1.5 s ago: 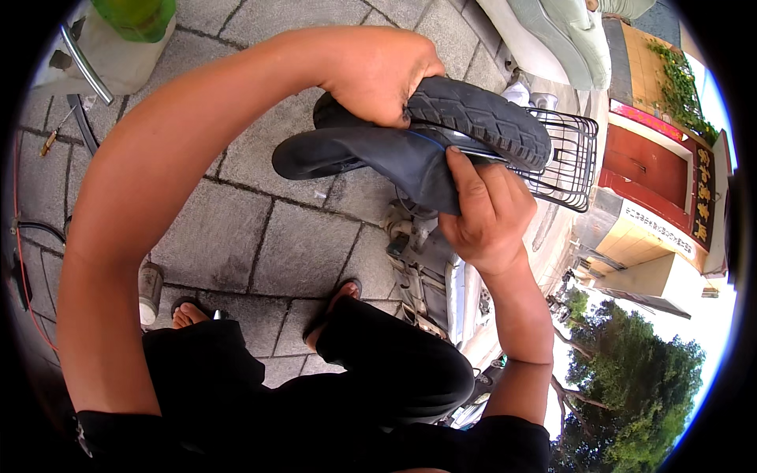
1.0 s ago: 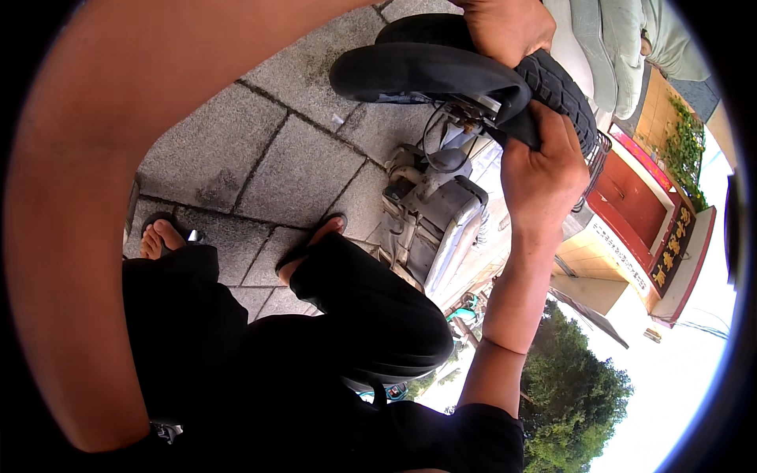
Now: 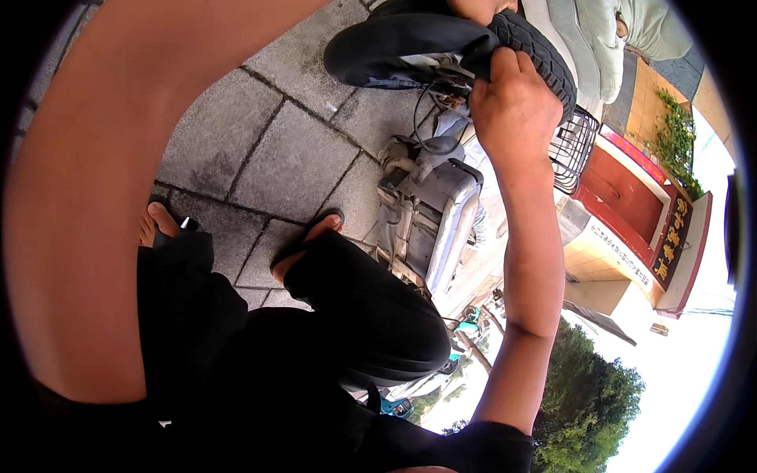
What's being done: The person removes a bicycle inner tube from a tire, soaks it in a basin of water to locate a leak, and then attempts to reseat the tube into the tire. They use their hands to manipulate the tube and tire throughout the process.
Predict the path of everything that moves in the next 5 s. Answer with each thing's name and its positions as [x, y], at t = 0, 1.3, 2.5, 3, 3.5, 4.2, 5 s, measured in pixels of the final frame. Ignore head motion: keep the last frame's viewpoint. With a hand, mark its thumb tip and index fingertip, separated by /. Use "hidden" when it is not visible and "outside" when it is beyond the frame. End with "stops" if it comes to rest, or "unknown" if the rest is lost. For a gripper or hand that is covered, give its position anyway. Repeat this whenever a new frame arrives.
black rubber inner tube: [408, 41] [418, 65] [401, 36] [415, 35] [397, 19] [386, 34] [386, 47]
black treaded tire: [530, 50] [519, 54] [529, 67] [538, 77] stops
left hand: [479, 43]/[481, 39] [448, 46]/[476, 24] [531, 32]/[493, 22] [470, 66]/[493, 11] [482, 57]/[491, 10] [474, 46]/[472, 35] [470, 42]/[467, 33]
right hand: [488, 86]/[497, 78] [506, 112]/[518, 82] [487, 101]/[472, 87] [507, 117]/[475, 128] [475, 65]/[462, 53] [473, 60]/[459, 58] [460, 53]/[457, 54]

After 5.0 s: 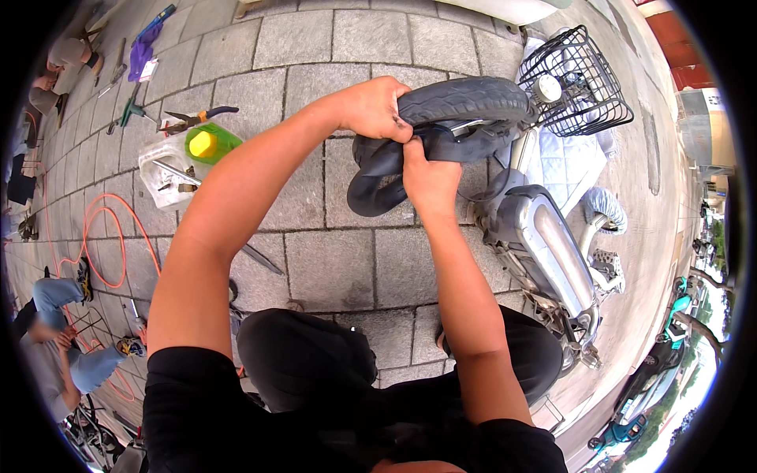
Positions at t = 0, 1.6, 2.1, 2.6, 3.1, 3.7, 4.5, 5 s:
black rubber inner tube: [396, 160] [445, 160] [395, 181] stops
black treaded tire: [459, 101] [466, 102] [453, 92] [431, 81] [416, 133] [477, 149] [435, 121] [454, 104]
long flat metal tire lever: [257, 255] [257, 255] [257, 255] [233, 248] [241, 291] [249, 253] [555, 259] [535, 215]
left hand: [405, 133]/[405, 123] [443, 130]/[413, 86] [450, 125]/[415, 82] [264, 241]/[254, 258] [257, 307]/[255, 294] [301, 321]/[308, 310] [386, 109]/[361, 85] [444, 136]/[411, 82]
right hand: [414, 139]/[420, 136] [494, 109]/[501, 72] [495, 98]/[506, 62] [499, 90]/[514, 54] [497, 133]/[500, 107] [297, 325]/[271, 267] [601, 198]/[561, 135] [539, 224]/[550, 172]

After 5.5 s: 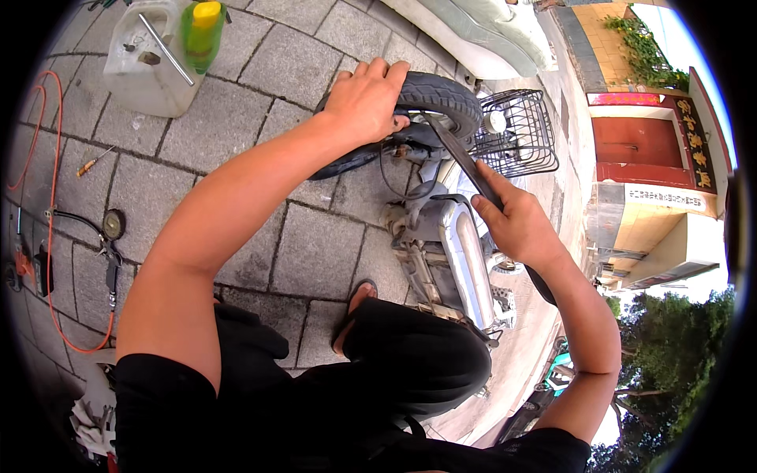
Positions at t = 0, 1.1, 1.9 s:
black treaded tire: [432, 95] [411, 88] [422, 97]
long flat metal tire lever: [485, 189] [474, 178] [436, 191]
left hand: [403, 120]/[401, 66] [372, 133]/[363, 77] [382, 127]/[354, 89]
right hand: [480, 200]/[483, 165] [467, 183]/[474, 155] [419, 195]/[415, 188]

